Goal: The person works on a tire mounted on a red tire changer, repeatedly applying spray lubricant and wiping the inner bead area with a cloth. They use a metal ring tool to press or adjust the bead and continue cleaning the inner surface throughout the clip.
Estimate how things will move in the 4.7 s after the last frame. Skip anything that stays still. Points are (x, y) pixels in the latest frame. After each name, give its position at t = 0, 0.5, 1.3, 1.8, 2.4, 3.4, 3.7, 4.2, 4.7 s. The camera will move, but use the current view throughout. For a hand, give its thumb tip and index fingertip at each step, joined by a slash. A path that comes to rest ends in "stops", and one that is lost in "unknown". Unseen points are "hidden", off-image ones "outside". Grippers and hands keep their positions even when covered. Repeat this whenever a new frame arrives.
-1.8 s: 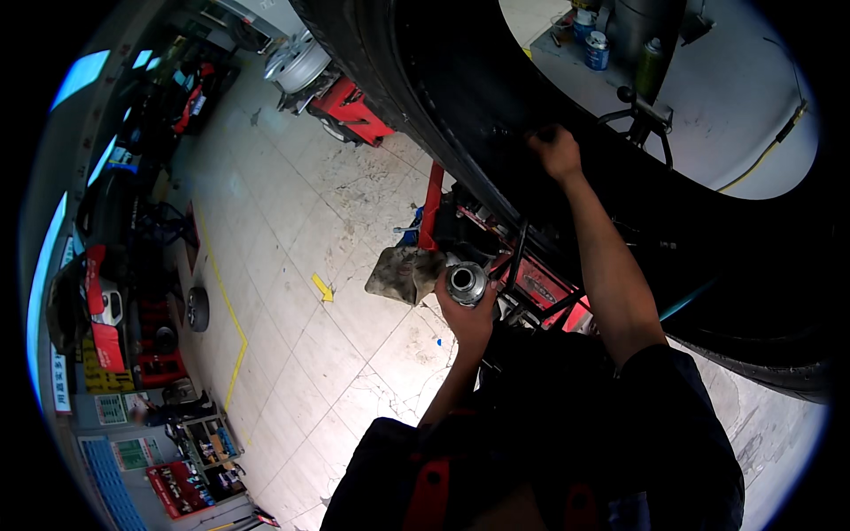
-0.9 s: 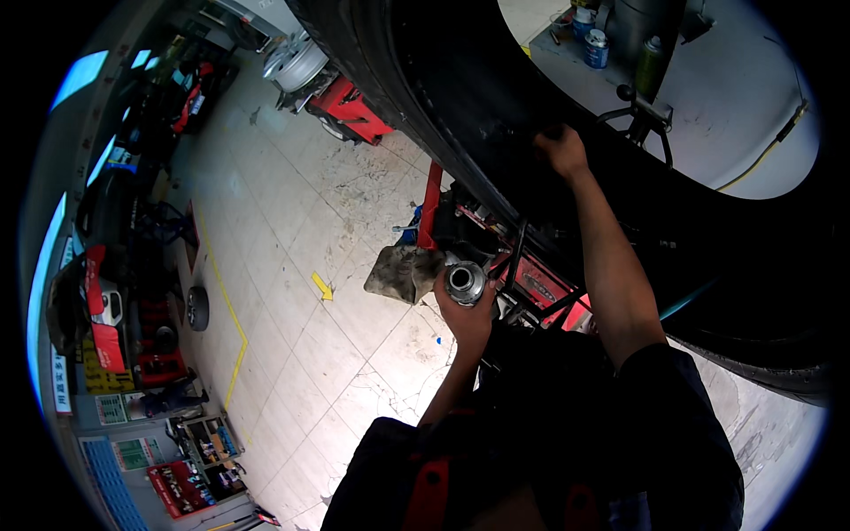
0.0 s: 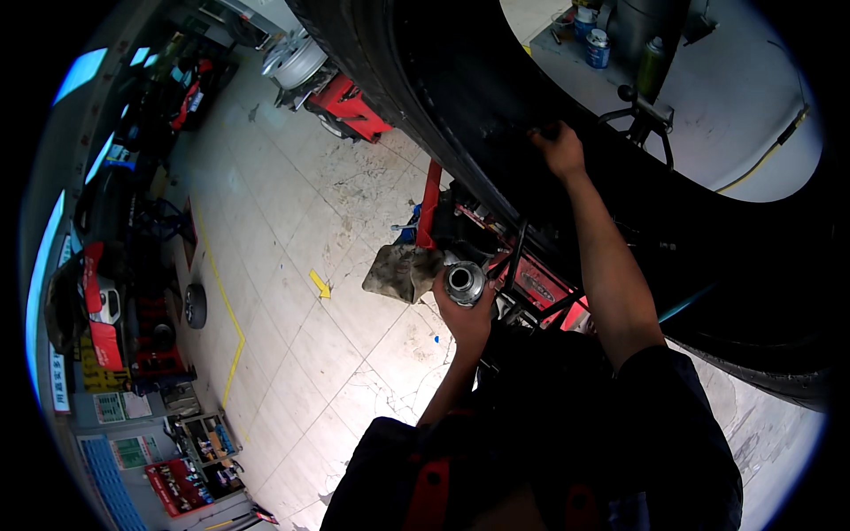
right hand: (530, 134)/(546, 132) (533, 134)/(539, 133) (516, 147)/(525, 143) (522, 144)/(528, 137) (530, 148)/(534, 143) (532, 148)/(542, 139) (519, 144)/(530, 134) (528, 148)/(538, 135) (524, 139)/(537, 128)

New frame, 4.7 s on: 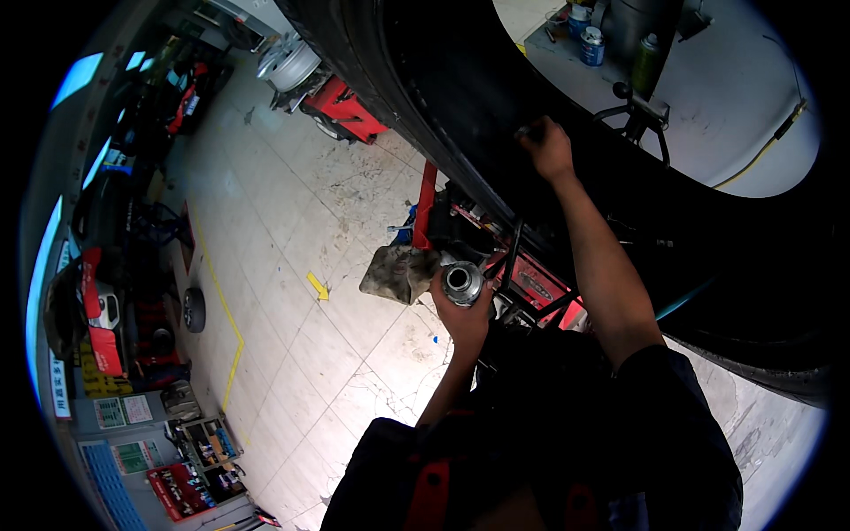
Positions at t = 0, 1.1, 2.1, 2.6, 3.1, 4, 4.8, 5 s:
right hand: (519, 138)/(532, 127) (519, 138)/(534, 129) (519, 149)/(528, 145) (522, 138)/(535, 131) (516, 147)/(527, 143) (516, 152)/(523, 142) (513, 142)/(525, 134) (529, 130)/(538, 122)

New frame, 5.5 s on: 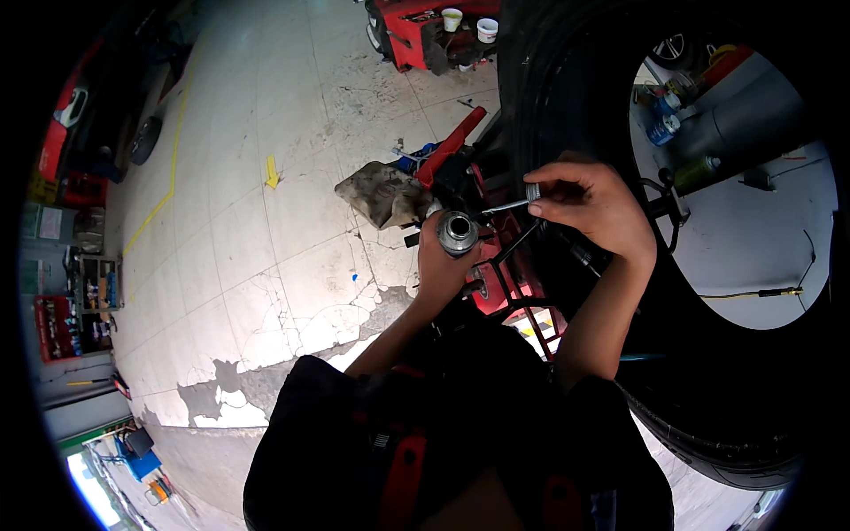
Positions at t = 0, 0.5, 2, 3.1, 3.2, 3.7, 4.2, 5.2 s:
metal can with pale blue label: (457, 235) (422, 267) (412, 323) (405, 284) (375, 285) (569, 190) (680, 155) (675, 173)
metal screw cap with brush applicator: (530, 196) (427, 231) (441, 302) (434, 268) hidden hidden hidden hidden
left hand: (476, 245)/(445, 212) (445, 262)/(440, 216) (437, 335)/(459, 291) (417, 306)/(458, 279) (379, 300)/(439, 290) (470, 251)/(471, 215) (447, 274)/(444, 267) (350, 359)/(347, 353)
right hand: (538, 208)/(533, 180) (452, 246)/(433, 221) (449, 309)/(446, 277) (431, 260)/(448, 249) (393, 280)/(410, 263) (593, 140)/(604, 155) (681, 135)/(692, 138) (477, 388)/(482, 377)

